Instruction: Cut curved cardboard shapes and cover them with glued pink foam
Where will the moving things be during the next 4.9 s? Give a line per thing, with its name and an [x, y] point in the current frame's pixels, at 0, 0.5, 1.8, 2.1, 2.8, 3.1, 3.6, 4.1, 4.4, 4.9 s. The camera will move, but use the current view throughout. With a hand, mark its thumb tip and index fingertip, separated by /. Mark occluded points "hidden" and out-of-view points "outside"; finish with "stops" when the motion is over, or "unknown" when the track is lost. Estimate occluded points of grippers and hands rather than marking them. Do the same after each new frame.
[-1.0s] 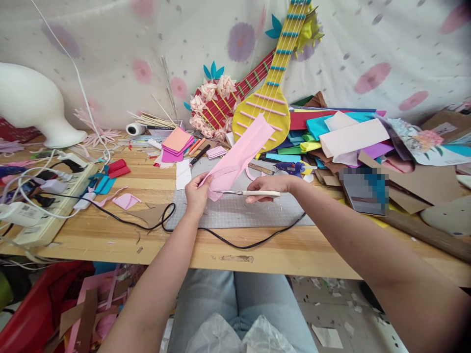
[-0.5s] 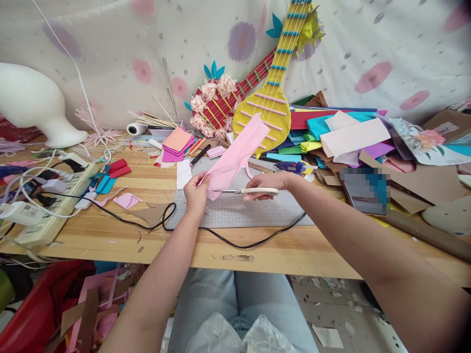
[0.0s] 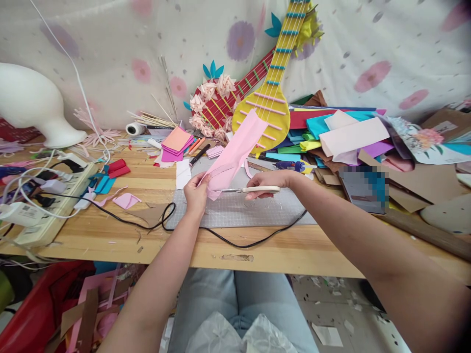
pink foam sheet: [235, 155] [232, 154] [220, 159] [218, 169] [219, 179] [219, 180] [222, 180] [222, 180] [220, 175] [226, 167]
white-handled scissors: [248, 190] [244, 189] hidden hidden [249, 183] [250, 184] [248, 185] [246, 184] [250, 182] [263, 185]
left hand: [210, 175]/[208, 172] [208, 174]/[206, 172] [214, 180]/[210, 176] [230, 191]/[226, 182] [231, 189]/[229, 185] [231, 190]/[229, 184] [234, 192]/[232, 186] [235, 192]/[232, 186] [231, 189]/[228, 184] [226, 186]/[223, 184]

